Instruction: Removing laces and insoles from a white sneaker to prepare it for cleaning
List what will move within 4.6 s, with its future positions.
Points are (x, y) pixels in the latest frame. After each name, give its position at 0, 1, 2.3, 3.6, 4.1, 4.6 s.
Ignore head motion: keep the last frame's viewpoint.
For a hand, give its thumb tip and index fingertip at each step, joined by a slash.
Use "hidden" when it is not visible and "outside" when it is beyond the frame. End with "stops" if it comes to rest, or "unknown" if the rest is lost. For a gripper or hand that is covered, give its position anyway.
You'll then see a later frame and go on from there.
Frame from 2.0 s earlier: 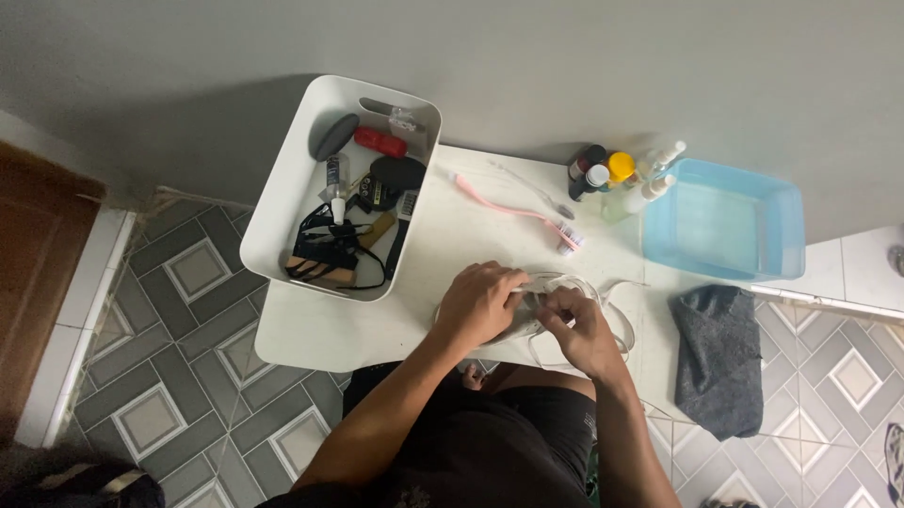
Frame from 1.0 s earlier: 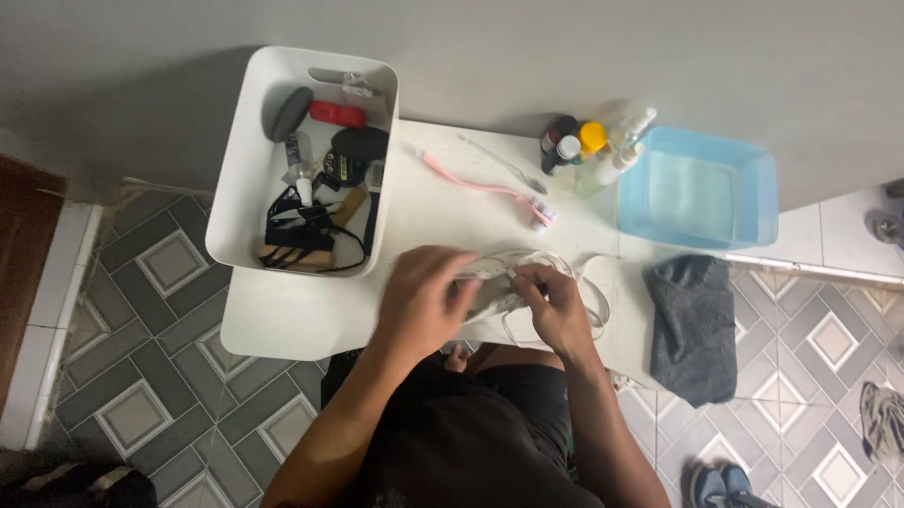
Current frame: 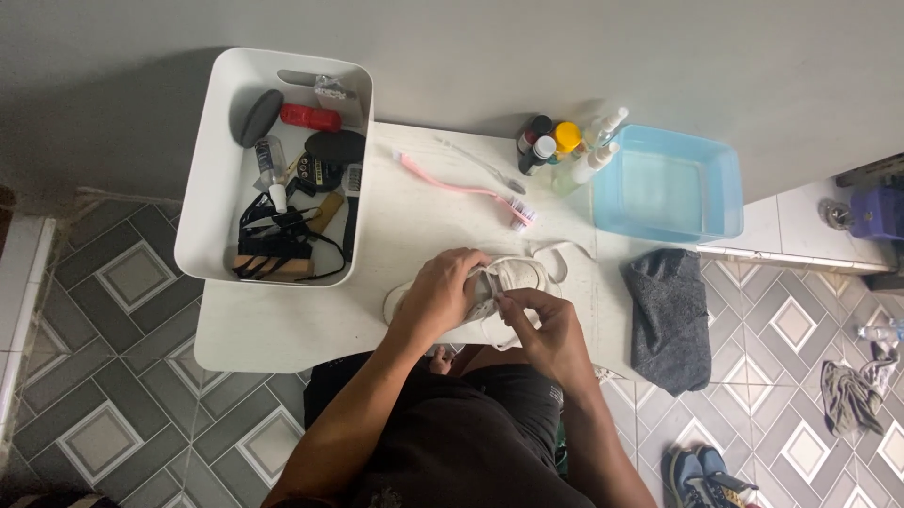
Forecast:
white shoelace: (517, 282) (521, 259) (516, 269) (524, 292) (511, 296) (571, 333)
left hand: (473, 276)/(487, 267) (469, 272)/(486, 260) (468, 270)/(486, 264) (464, 273)/(475, 267) (463, 260)/(476, 261) (462, 264)/(472, 255)
right hand: (501, 305)/(496, 308) (487, 291)/(496, 284) (488, 292)/(487, 292) (573, 273)/(563, 296) (529, 307)/(519, 330) (765, 478)/(728, 466)

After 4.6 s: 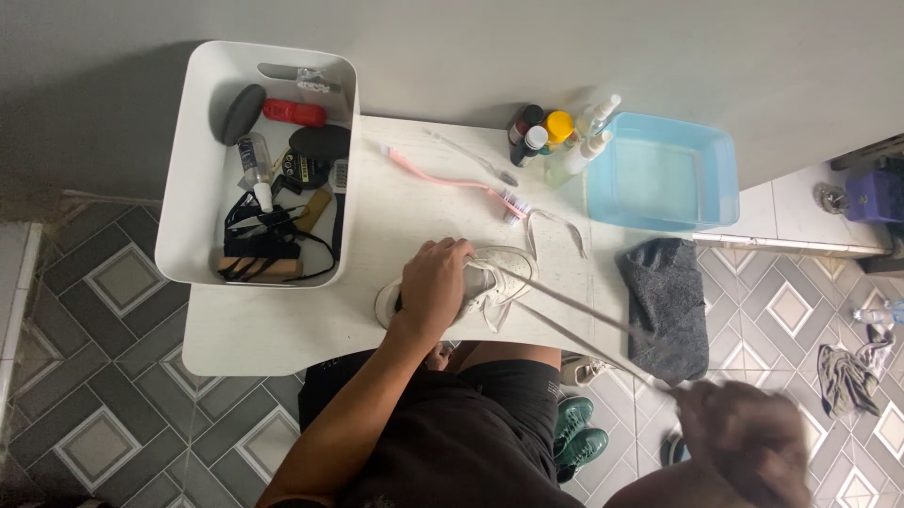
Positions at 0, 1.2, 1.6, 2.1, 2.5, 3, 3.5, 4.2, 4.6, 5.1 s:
white shoelace: (568, 325) (520, 354) hidden hidden hidden (722, 150) (612, 115) (365, 77) (582, 234) (657, 267)
left hand: (459, 259)/(468, 250) (454, 256)/(465, 246) (455, 252)/(467, 247) (456, 260)/(472, 239) outside (634, 393)/(628, 231) (496, 228)/(448, 274) (352, 39)/(362, 79) (591, 239)/(555, 258) (553, 230)/(547, 245)
right hand: (763, 464)/(726, 453) (557, 479)/(571, 488) unknown

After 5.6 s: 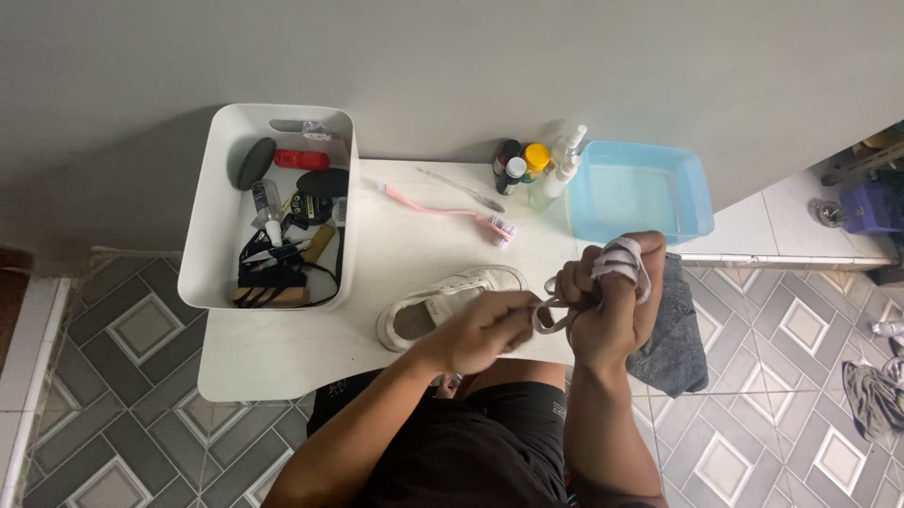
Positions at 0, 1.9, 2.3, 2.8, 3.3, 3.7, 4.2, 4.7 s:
white sneaker: (445, 305) (445, 305) (445, 305) (445, 305) (458, 313) (464, 309) (461, 308) (472, 306)
white shoelace: (605, 271) (374, 215) (329, 165) (325, 193) stops
left hand: (527, 315)/(544, 329) (365, 227)/(381, 196) (314, 204)/(322, 175) (433, 349)/(411, 289) (457, 369)/(419, 313) (458, 359)/(424, 310) (461, 365)/(431, 321) (433, 362)/(444, 320)
right hand: (601, 270)/(624, 258) outside (517, 355)/(486, 326) (507, 336)/(494, 315) (451, 338)/(462, 309) (486, 300)/(497, 287) (529, 273)/(536, 250) (489, 315)/(571, 270)

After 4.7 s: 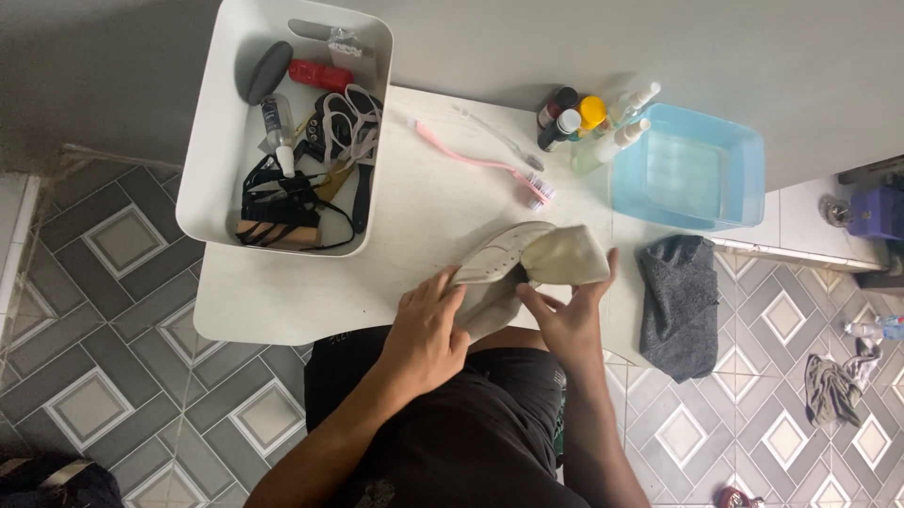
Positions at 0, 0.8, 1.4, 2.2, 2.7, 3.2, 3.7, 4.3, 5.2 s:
white sneaker: (501, 277) (666, 181) (606, 175) (504, 248) (485, 248) (478, 242) (442, 245) (481, 245) (484, 240)
black thread snips: hidden hidden hidden hidden hidden hidden hidden (330, 166) (573, 284)
left hand: (453, 331)/(468, 286) (523, 214)/(562, 191) (508, 224)/(539, 168) (497, 237)/(524, 230) (479, 287)/(482, 240) (483, 276)/(487, 250) (491, 284)/(492, 283) (491, 282)/(501, 271) (489, 287)/(495, 266)
right hand: (519, 289)/(615, 252) (580, 220)/(563, 195) (573, 232)/(554, 213) (559, 280)/(551, 270) (531, 261)/(523, 243) (572, 246)/(598, 216) (413, 219)/(396, 191) (327, 166)/(321, 155) (590, 291)/(568, 283)

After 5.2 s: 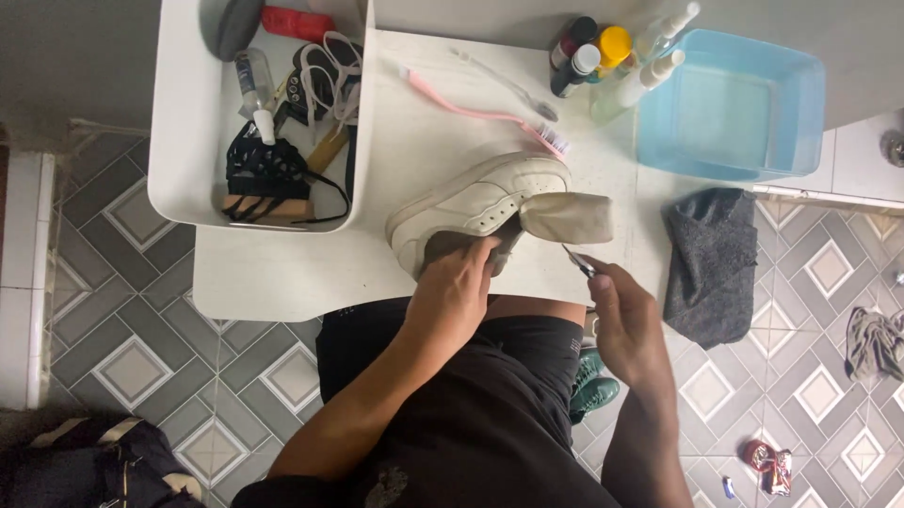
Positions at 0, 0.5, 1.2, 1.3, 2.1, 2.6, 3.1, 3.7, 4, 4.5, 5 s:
white sneaker: (480, 216) (482, 220) (478, 221) (478, 220) (477, 219) (478, 212) (481, 207) (483, 207) (485, 208) (490, 202) (491, 201)
black thread snips: (582, 264) (559, 277) (521, 276) (519, 275) (574, 276) (545, 278) (551, 281) (541, 267) (524, 254) (519, 242) (525, 241)
left hand: (487, 267)/(494, 243) (488, 261)/(490, 258) (487, 259)/(490, 258) (487, 260)/(491, 259) (489, 263)/(488, 268) (497, 261)/(507, 238) (498, 217)/(500, 217) (494, 223)/(495, 219) (489, 199)/(479, 221) (496, 195)/(480, 208) (503, 204)/(492, 212)
right hand: (600, 273)/(576, 262) (553, 288)/(554, 263) (517, 288)/(523, 262) (515, 286)/(521, 261) (561, 280)/(564, 258) (538, 283)/(536, 262) (540, 284)/(542, 265) (529, 275)/(533, 253) (511, 258)/(519, 238) (515, 245)/(518, 230) (518, 240)/(518, 230)

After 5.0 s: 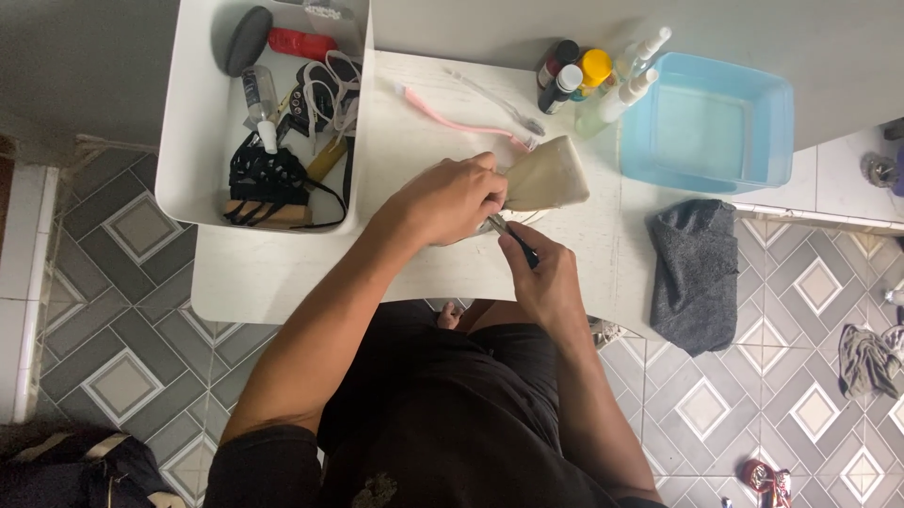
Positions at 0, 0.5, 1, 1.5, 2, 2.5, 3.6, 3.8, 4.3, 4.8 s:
white sneaker: (480, 200) (480, 196) (473, 203) (473, 203) (473, 209) (476, 213) (471, 239) stops
black thread snips: (514, 238) (513, 234) (559, 264) (546, 263) (543, 269) (544, 264) (600, 249) (598, 246) (589, 247) (566, 245)
left hand: (492, 202)/(482, 211) (491, 190)/(478, 205) (491, 311)/(485, 310) (441, 225)/(417, 180) (448, 228)/(445, 218) (453, 240)/(448, 216) (549, 242)/(548, 232) (547, 240)/(549, 229) (538, 225)/(542, 218) (533, 218)/(539, 221)
right hand: (507, 237)/(508, 228) (508, 234)/(510, 226) (551, 265)/(553, 250) (537, 266)/(535, 248) (536, 272)/(533, 252) (543, 270)/(535, 250) (573, 239)/(566, 270) (560, 239)/(567, 269) (585, 258)/(578, 231) (547, 242)/(572, 220)

